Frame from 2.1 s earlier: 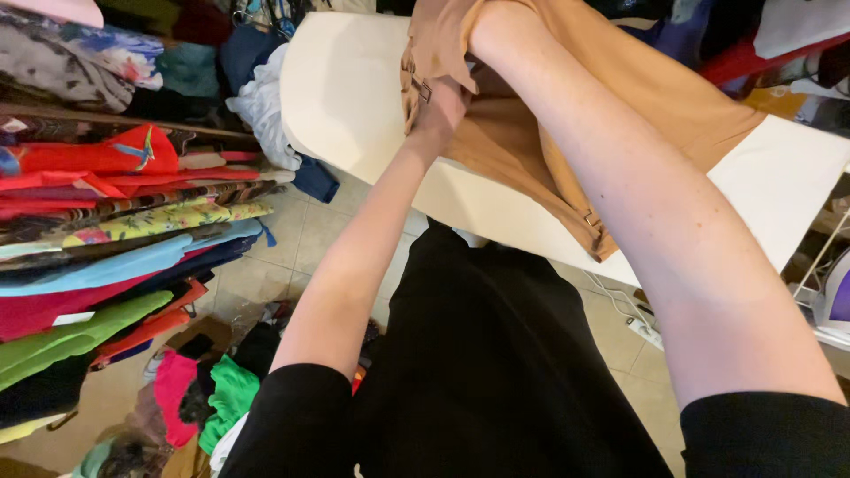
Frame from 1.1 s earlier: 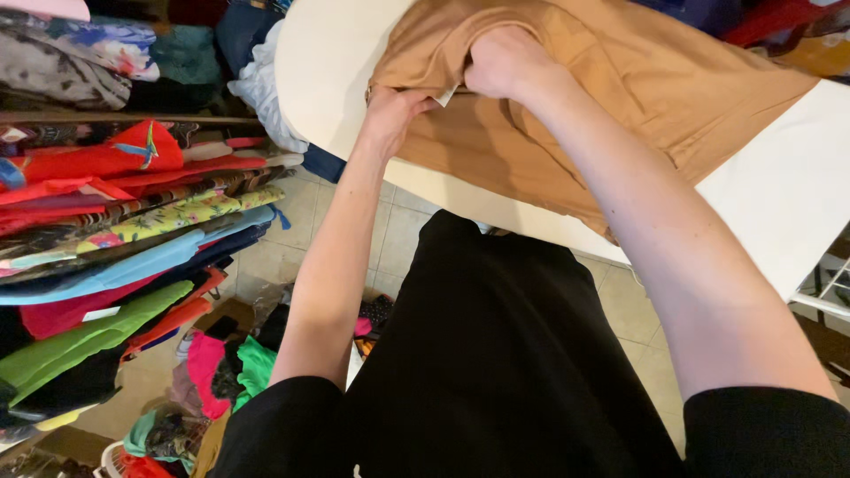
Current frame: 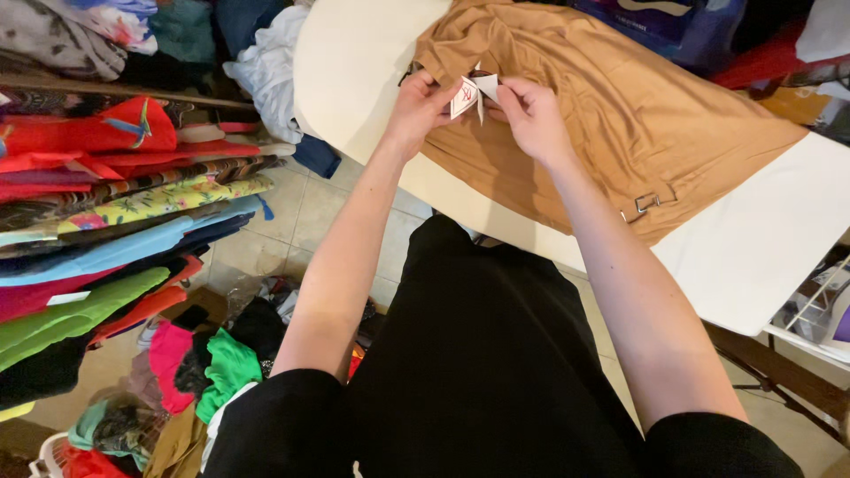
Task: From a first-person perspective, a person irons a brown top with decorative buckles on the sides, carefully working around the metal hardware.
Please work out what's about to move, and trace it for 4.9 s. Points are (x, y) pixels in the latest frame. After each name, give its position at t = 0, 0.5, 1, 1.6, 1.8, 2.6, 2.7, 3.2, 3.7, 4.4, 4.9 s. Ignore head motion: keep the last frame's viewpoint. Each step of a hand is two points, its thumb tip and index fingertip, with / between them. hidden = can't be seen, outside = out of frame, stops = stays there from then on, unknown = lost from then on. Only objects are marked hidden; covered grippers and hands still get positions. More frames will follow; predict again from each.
brown top with buckles: (591, 113) (586, 112) (586, 112) (586, 110) (586, 110) (590, 109) (588, 109) (588, 108) (596, 103) (610, 123) (600, 126)
left hand: (463, 88)/(463, 87) (467, 90)/(465, 83) (469, 86)/(468, 83) (485, 106)/(490, 77) (486, 100)/(491, 73) (447, 45)/(451, 44) (441, 38)/(445, 32) (442, 41)/(443, 39) (437, 78)/(442, 75) (456, 154)/(436, 110) (416, 122)/(431, 110)
right hand: (498, 97)/(481, 98) (505, 91)/(487, 87) (505, 90)/(490, 89) (502, 96)/(490, 93) (499, 111)/(491, 93) (505, 99)/(493, 82) (503, 102)/(489, 80) (478, 124)/(471, 80) (524, 157)/(537, 148) (608, 225)/(632, 194) (621, 225)/(623, 214)

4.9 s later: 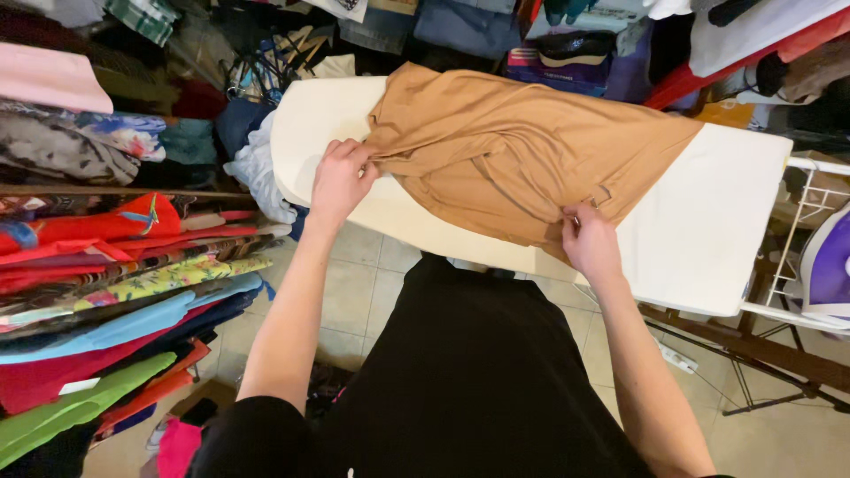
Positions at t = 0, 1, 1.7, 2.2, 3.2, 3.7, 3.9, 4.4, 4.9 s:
brown top with buckles: (521, 149) (537, 148) (524, 144) (537, 151) (547, 140) (580, 147) (609, 199) (553, 251) (507, 304)
left hand: (369, 170)/(378, 159) (332, 134)/(341, 109) (344, 148)/(341, 141) (352, 132)/(354, 137) (364, 123)/(373, 114) (364, 130)/(374, 126) (353, 260)/(358, 263) (372, 388)/(363, 385) outside
right hand: (570, 231)/(569, 221) (709, 230)/(726, 246) (689, 229)/(685, 224) (693, 232)/(695, 242) (757, 210)/(750, 229) outside/(839, 293) unknown

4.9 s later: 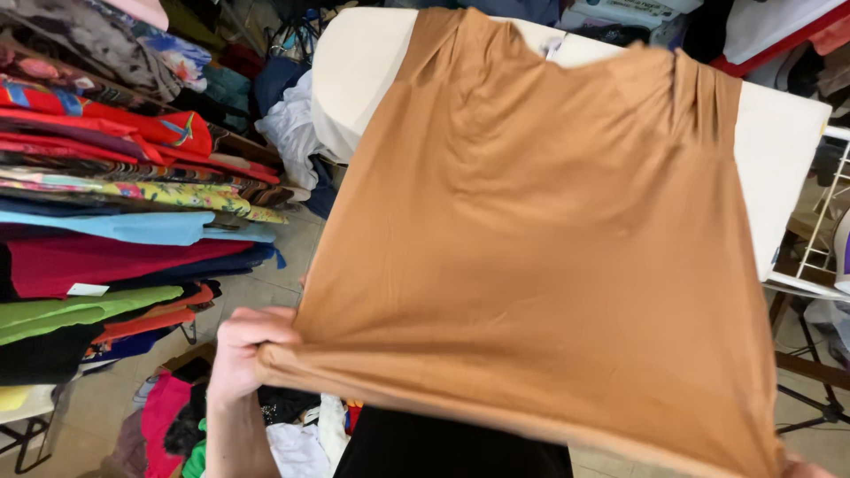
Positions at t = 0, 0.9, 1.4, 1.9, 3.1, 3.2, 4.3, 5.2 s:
brown top with buckles: (531, 232) (543, 150) (548, 148) (539, 126) (574, 203) (572, 198) (532, 441) outside
left hand: (303, 360)/(298, 363) (434, 155)/(427, 151) (412, 34)/(415, 38) (291, 92)/(298, 81) (461, 202)/(465, 199) (461, 206)/(467, 201) (391, 413)/(361, 445) outside
right hand: (791, 444)/(780, 446) (630, 248)/(624, 244) (676, 102)/(670, 64) (753, 113)/(758, 113) (519, 249)/(545, 232) (530, 245)/(545, 231) outside outside

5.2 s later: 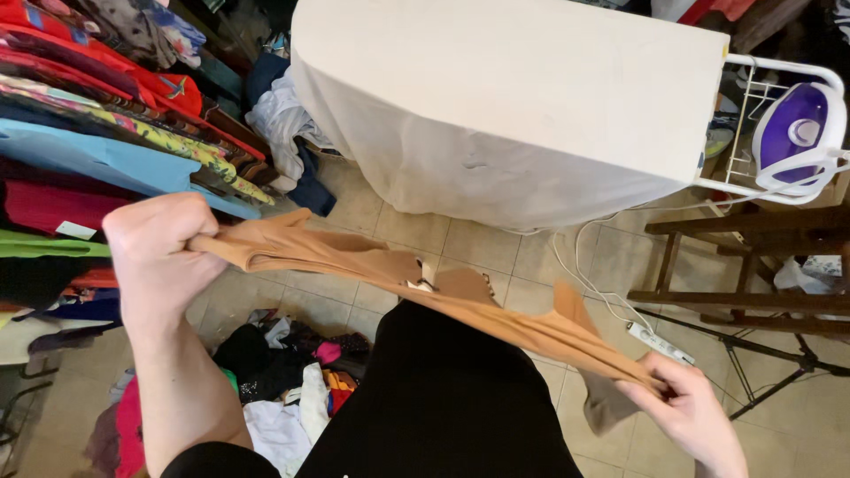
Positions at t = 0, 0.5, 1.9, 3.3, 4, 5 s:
brown top with buckles: (445, 299) (439, 275) (434, 257) (477, 270) (508, 247) hidden
left hand: (201, 253)/(191, 261) (246, 210)/(239, 203) (336, 218)/(302, 196) (385, 267)/(388, 267) (361, 204)/(364, 208) unknown
right hand: (619, 393)/(638, 404) (579, 362)/(567, 358) (540, 305)/(535, 326) (615, 318)/(611, 333) (707, 252)/(705, 256) unknown

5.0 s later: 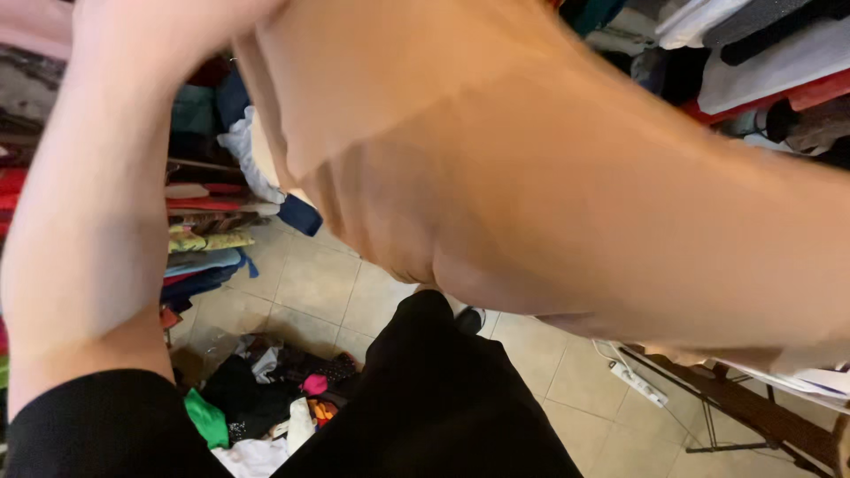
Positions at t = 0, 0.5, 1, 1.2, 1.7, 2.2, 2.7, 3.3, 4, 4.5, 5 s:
brown top with buckles: hidden hidden hidden (512, 172) (509, 181) (504, 185) (509, 198) (508, 198) (515, 182) (511, 177) (506, 184)

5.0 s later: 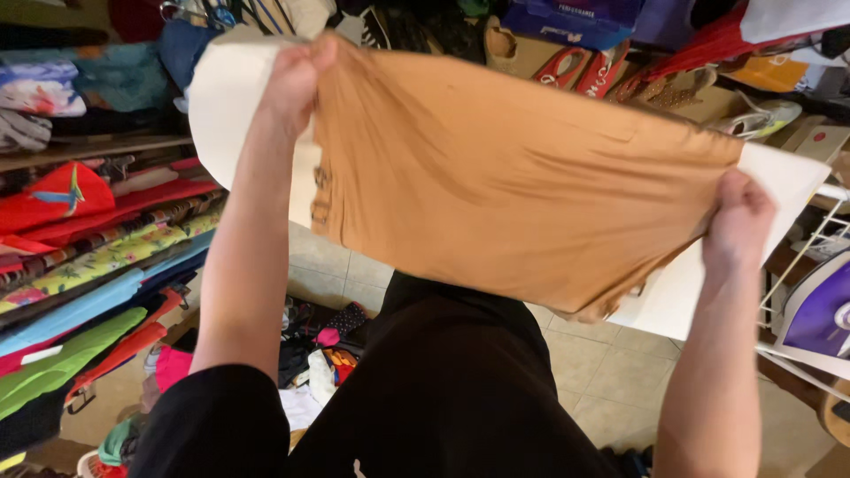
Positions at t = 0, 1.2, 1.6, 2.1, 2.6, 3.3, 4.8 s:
brown top with buckles: (505, 179) (514, 169) (502, 204) (505, 175) (515, 165) (525, 157) (510, 171)
left hand: (339, 50)/(334, 64) (357, 233)/(354, 234) (336, 297)/(330, 294) (362, 229)/(321, 182) (352, 190)/(357, 187) (373, 195)/(375, 204) (338, 214)/(343, 217)
right hand: (733, 176)/(720, 181) (621, 298)/(619, 310) (631, 358)/(632, 373) (640, 299)/(671, 292) (679, 260)/(679, 257) (648, 270)/(630, 273) (662, 314)/(659, 315)

